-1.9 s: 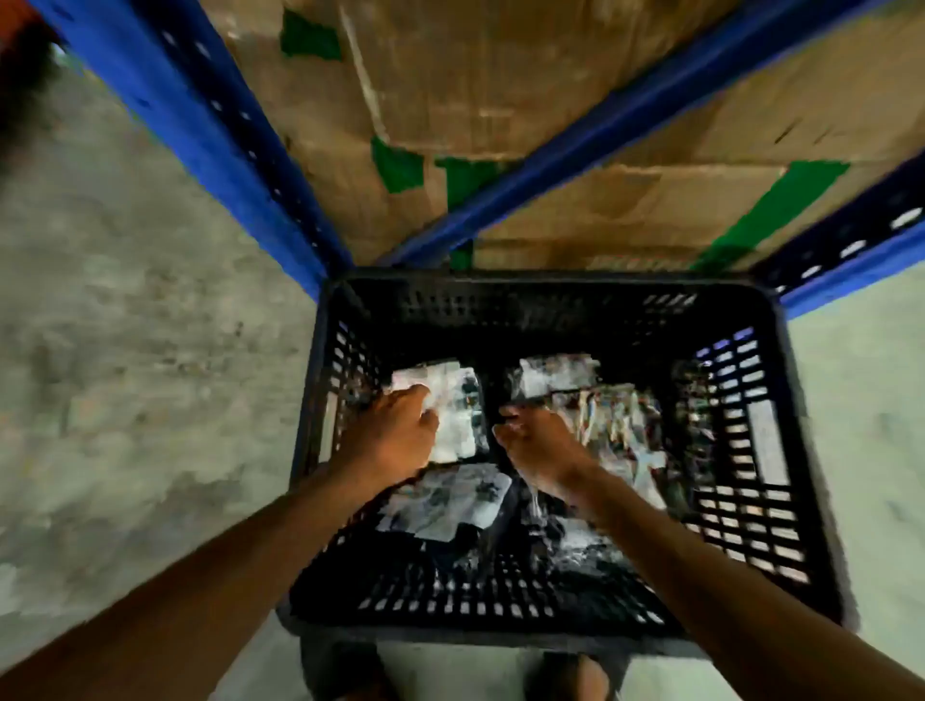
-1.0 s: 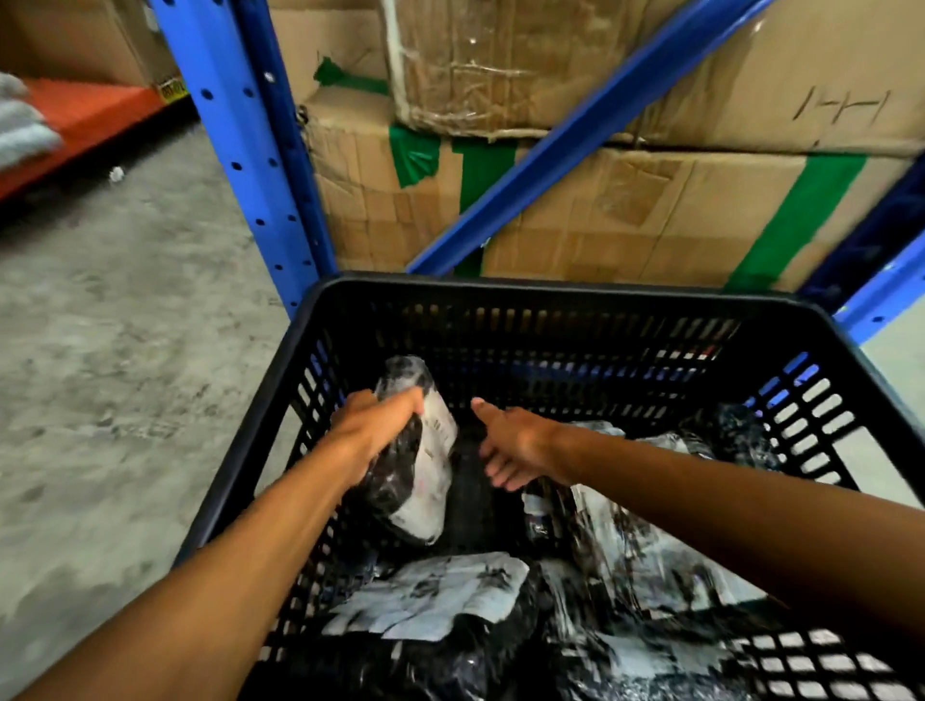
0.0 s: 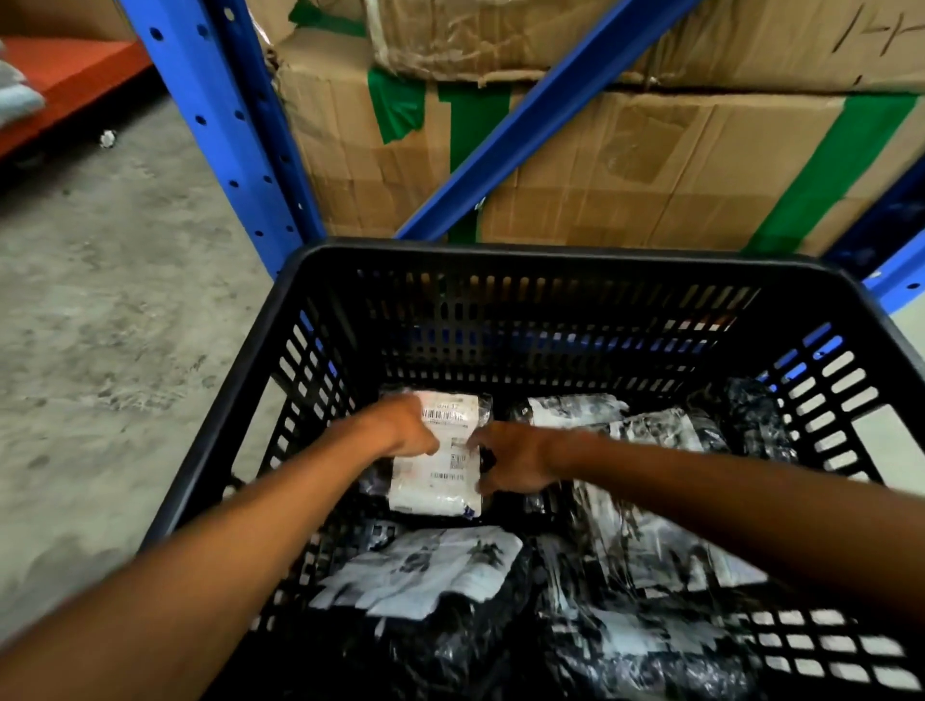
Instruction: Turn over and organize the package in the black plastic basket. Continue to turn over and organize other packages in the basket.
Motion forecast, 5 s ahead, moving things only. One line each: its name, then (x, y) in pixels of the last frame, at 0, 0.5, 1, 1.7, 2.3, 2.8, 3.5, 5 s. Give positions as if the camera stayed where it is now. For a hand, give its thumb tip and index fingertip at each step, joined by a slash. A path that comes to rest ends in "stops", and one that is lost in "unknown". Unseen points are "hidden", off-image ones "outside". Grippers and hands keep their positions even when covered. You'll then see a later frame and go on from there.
small black parcel with white label: (434, 454) (391, 497) (391, 497) hidden hidden hidden hidden hidden
black parcel with plain white label: (419, 600) (389, 626) (528, 479) (428, 436) (448, 400) stops
large black parcel with smudged label: (668, 506) (668, 506) (668, 506) (668, 506) (668, 506) (615, 502) (538, 471) (424, 410)
left hand: (435, 452)/(418, 421) (389, 561)/(382, 574) (458, 392)/(455, 406) (425, 408)/(375, 365) (562, 420)/(560, 398) (597, 382)/(577, 409) (529, 396)/(521, 417) (432, 385)/(382, 340)
right hand: (473, 485)/(461, 441) (488, 652)/(417, 568) (580, 414)/(560, 422) (459, 418)/(483, 412) (650, 377)/(674, 373) (617, 378)/(627, 418) (615, 393)/(600, 394) (462, 413)/(487, 426)

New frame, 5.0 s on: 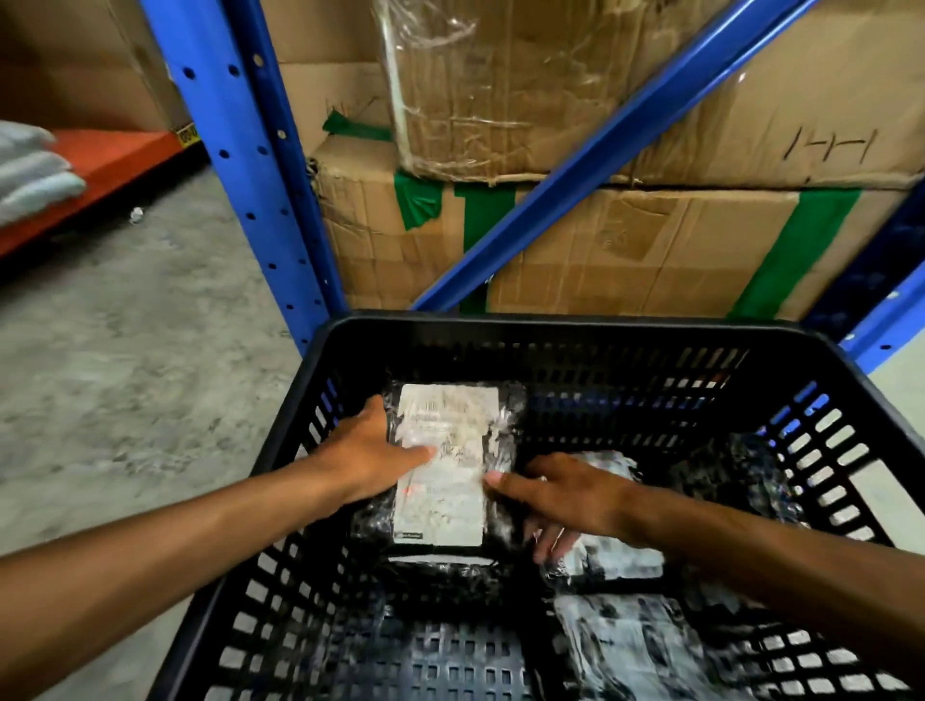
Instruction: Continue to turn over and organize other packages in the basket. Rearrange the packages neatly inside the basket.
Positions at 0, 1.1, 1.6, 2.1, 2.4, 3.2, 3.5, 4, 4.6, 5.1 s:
small black parcel with QR label: (604, 528) (600, 510) (580, 462) (626, 474) (619, 490) (586, 512) (586, 512) (586, 512) hidden hidden
black parcel with pale label: (636, 648) (636, 648) (636, 648) (636, 648) (636, 648) (636, 648) (676, 688) (706, 573) (640, 516) (624, 510)
left hand: (449, 446)/(399, 403) (611, 511)/(593, 501) (633, 481)/(573, 472) (616, 462)/(598, 474) (602, 487)/(573, 483) (585, 613)/(599, 573) (604, 668)/(592, 669) (658, 547)/(600, 489) (605, 469)/(540, 420) (568, 515)/(547, 446)
right hand: (479, 473)/(502, 485) (619, 466)/(632, 485) (612, 400)/(601, 454) (654, 429)/(663, 442) (645, 439)/(650, 443) (667, 595)/(711, 632) (656, 645)/outside (745, 608)/(721, 551) (648, 451)/(651, 470) (642, 516)/(647, 450)

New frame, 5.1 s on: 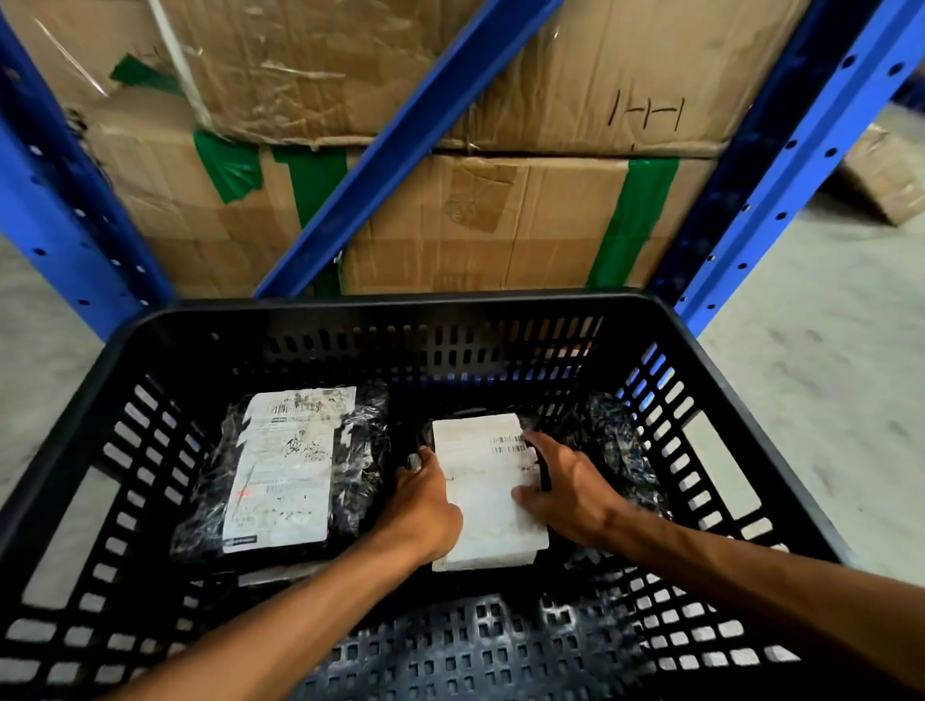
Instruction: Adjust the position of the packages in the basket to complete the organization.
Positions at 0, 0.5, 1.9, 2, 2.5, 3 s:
black parcel with pale label: (487, 489) (479, 492) (461, 554) stops
black parcel with large printed label: (614, 460) (593, 497) (535, 450) (507, 467) (462, 530) (478, 457)
left hand: (443, 500)/(424, 431) (498, 469)/(496, 429) (467, 430)/(481, 405) (429, 439)/(455, 416) (466, 377)/(448, 361) (464, 446)/(409, 384)
right hand: (517, 488)/(523, 423) (546, 439)/(544, 414) (519, 318)/(529, 320) (507, 359)/(507, 345) (504, 485)/(505, 459) (507, 444)/(521, 462)

